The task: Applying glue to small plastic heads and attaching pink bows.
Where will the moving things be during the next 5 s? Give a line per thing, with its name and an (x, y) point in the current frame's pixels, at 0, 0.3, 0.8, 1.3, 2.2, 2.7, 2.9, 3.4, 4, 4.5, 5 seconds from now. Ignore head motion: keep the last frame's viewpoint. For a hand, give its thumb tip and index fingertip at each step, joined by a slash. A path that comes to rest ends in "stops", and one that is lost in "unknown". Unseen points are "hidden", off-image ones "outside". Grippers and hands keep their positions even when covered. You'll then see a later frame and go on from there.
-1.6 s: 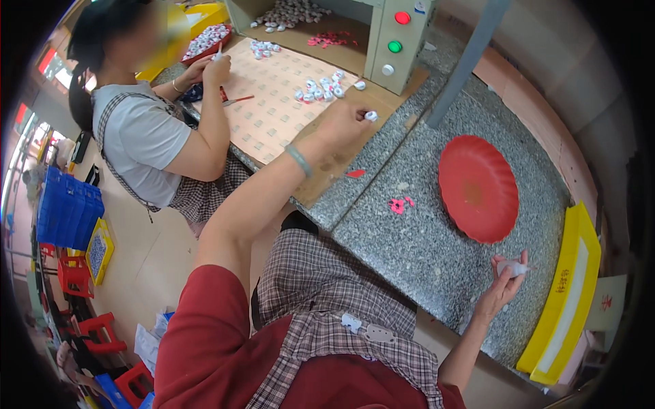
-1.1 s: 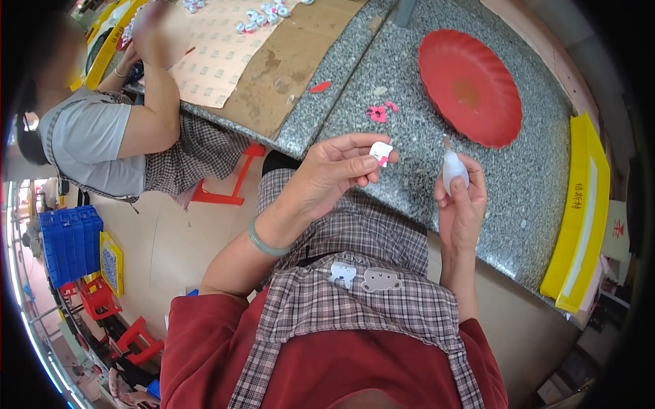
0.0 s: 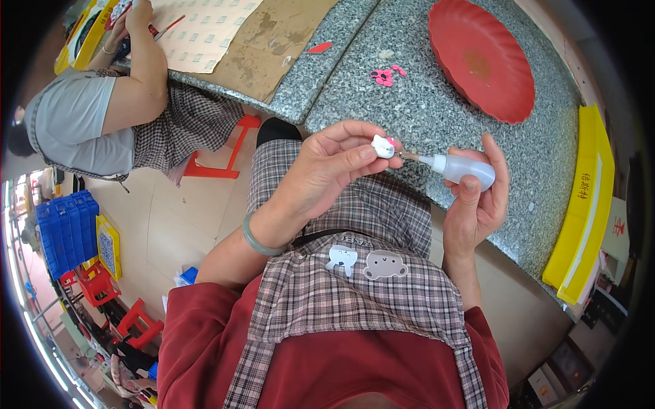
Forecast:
small translucent glue bottle: (463, 170) (456, 171) (452, 171) (453, 170) (454, 166) (449, 166) (452, 166) (451, 168) (447, 169) (452, 168) (447, 169)
white plastic cat head: (384, 146) (382, 148) (382, 149) (378, 146) (377, 145) (376, 146) (376, 147) (374, 145) (370, 140) (374, 144) (375, 146)
left hand: (371, 145)/(384, 131) (371, 148)/(381, 133) (372, 151)/(381, 135) (369, 148)/(378, 133) (363, 142)/(376, 131) stops
right hand: (471, 175)/(484, 138) (461, 176)/(479, 139) (457, 176)/(476, 139) (458, 175)/(475, 139) (459, 169)/(473, 135) (455, 168)/(468, 136) (456, 168)/(470, 135) (458, 171)/(472, 136) (452, 174)/(470, 139) (455, 173)/(472, 139) (450, 170)/(465, 137)

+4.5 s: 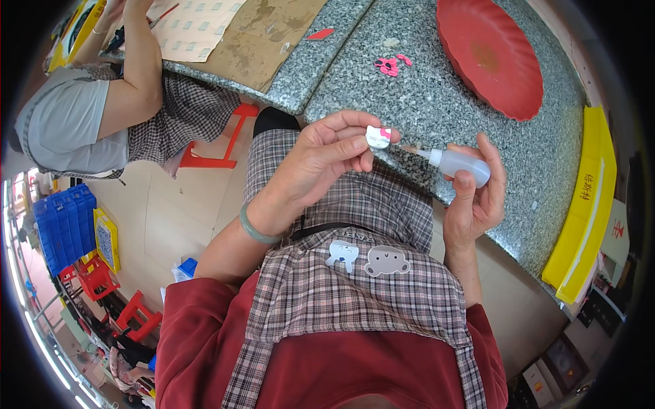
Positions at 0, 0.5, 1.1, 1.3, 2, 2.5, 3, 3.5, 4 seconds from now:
small translucent glue bottle: (460, 166) (454, 166) (449, 153) (450, 164) (448, 165) (447, 156) (447, 149) (421, 133) (439, 102)
white plastic cat head: (378, 137) (379, 139) (383, 152) (384, 153) (382, 147) (363, 125) (365, 126) (393, 155) (383, 157)
left hand: (364, 134)/(379, 121) (364, 135)/(381, 122) (371, 151)/(385, 124) (374, 153)/(386, 126) (372, 148)/(379, 114) (347, 128)/(366, 95) (347, 127)/(368, 103) (379, 148)/(398, 137) (369, 154)/(390, 145)
right hand: (463, 170)/(481, 135) (458, 168)/(474, 132) (436, 158)/(449, 139) (423, 157)/(442, 143) (416, 155)/(438, 142) (415, 145)/(423, 144) (440, 148)/(444, 135) (415, 121)/(416, 105) (423, 95)/(424, 86)

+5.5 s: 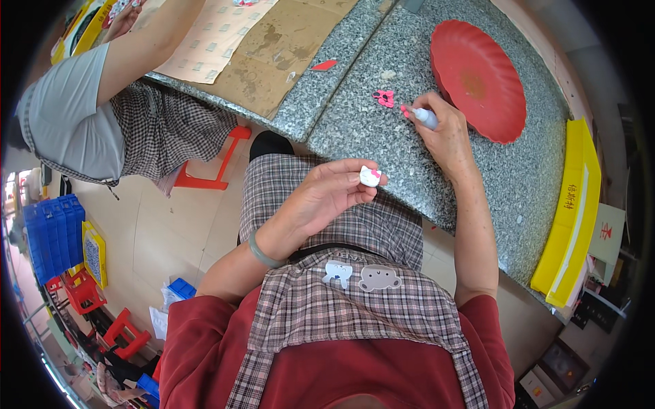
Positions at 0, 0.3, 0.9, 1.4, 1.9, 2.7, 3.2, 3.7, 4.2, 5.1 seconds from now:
small translucent glue bottle: (426, 118) (426, 108) (448, 139) (445, 158) (436, 174) (421, 179) (414, 184) (412, 178) (410, 178) (437, 143)
white plastic cat head: hidden (369, 176) (366, 169) (373, 170) (377, 173) (382, 180) (381, 184) (379, 175) (381, 175) (385, 117)
tiny pink sunglasses piece: (404, 110) (405, 110) (414, 134) (410, 155) (402, 173) (384, 186) (382, 190) hidden hidden (382, 127)
right hand: (415, 117)/(418, 109) (411, 106)/(417, 98) (421, 135)/(420, 127) (418, 157)/(417, 149) (409, 175)/(411, 167) (393, 185)/(404, 174) (386, 188)/(395, 175) (382, 181)/(387, 171) (382, 176)/(388, 173) (413, 137)/(415, 133)

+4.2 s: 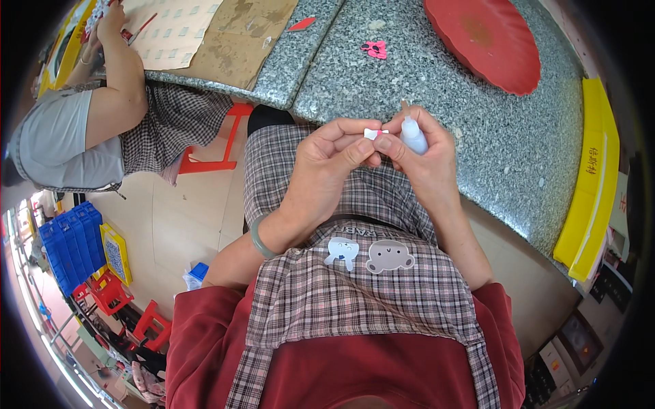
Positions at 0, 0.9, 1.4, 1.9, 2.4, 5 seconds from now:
small translucent glue bottle: (413, 136) (442, 95) (435, 106) (445, 91) (459, 100) hidden
white plastic cat head: (375, 134) (374, 72) stops
white plastic cat head: hidden hidden hidden outside (363, 89) (367, 110)
left hand: (369, 141)/(379, 124) (360, 65)/(361, 47) outside outside (349, 89)/(368, 73) (357, 116)/(368, 91)
right hand: (379, 136)/(387, 132) (413, 90)/(415, 85) (409, 101)/(412, 95) (427, 92)/(436, 76) (457, 93)/(457, 76) unknown

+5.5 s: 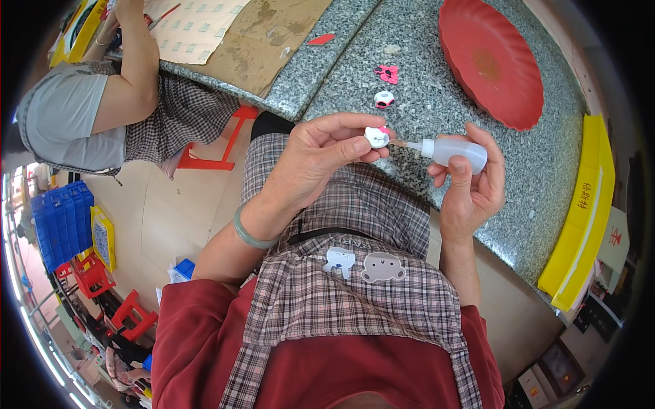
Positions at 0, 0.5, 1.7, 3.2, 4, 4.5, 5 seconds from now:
small translucent glue bottle: (455, 153) (457, 155) (460, 158) (420, 74) (429, 64) (453, 103) (428, 147)
white plastic cat head: (377, 137) (375, 138) (372, 137) (354, 134) (356, 134) (371, 135) (374, 140)
tiny pink sunglasses piece: hidden hidden hidden (390, 71) (399, 70) (417, 95) (382, 149)
left hand: (366, 138)/(380, 118) (363, 137)/(381, 118) (355, 134)/(378, 118) (338, 133)/(359, 117) (340, 131)/(360, 117) (358, 134)/(375, 118) (365, 144)/(374, 123)
right hand: (460, 153)/(469, 123) (462, 154)/(472, 125) (464, 158)/(475, 130) (400, 77)/(402, 66) (405, 67)/(409, 69) (426, 96)/(424, 88) (394, 150)/(398, 142)

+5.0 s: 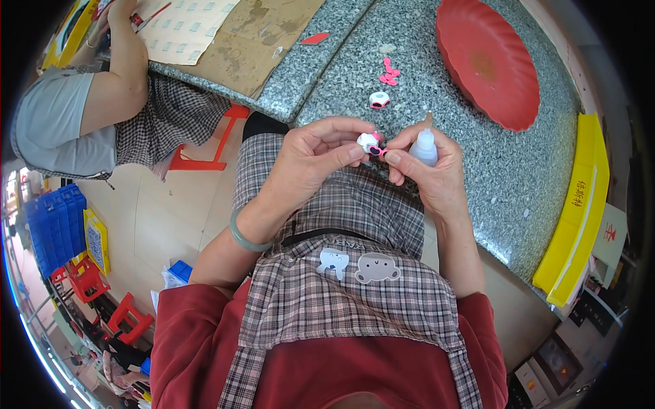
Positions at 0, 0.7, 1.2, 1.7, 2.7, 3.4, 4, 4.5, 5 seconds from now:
small translucent glue bottle: (424, 149) (414, 157) (412, 159) (408, 157) (439, 131) (433, 138) (438, 141) (455, 148) (470, 156)
white plastic cat head: (368, 142) (368, 149) (371, 148) (369, 147) (353, 84) (366, 77) stops
white plastic cat head: hidden hidden hidden hidden hidden hidden outside (369, 123) (380, 140)
tiny pink sunglasses piece: (378, 151) (375, 155) (374, 156) (373, 156) (359, 90) hidden hidden hidden hidden
left hand: (360, 147)/(369, 125) (370, 159)/(378, 138) (369, 157)/(378, 137) (367, 155)/(379, 134) (353, 92)/(360, 75) outside outside (359, 125)/(375, 107) (367, 138)/(385, 123)
right hand: (389, 153)/(394, 145) (379, 157)/(387, 151) (377, 155)/(388, 148) (380, 153)/(388, 141) (412, 123)/(414, 120) (407, 133)/(410, 127) (421, 133)/(428, 118) (448, 145)/(458, 121) (461, 155)/(478, 126)

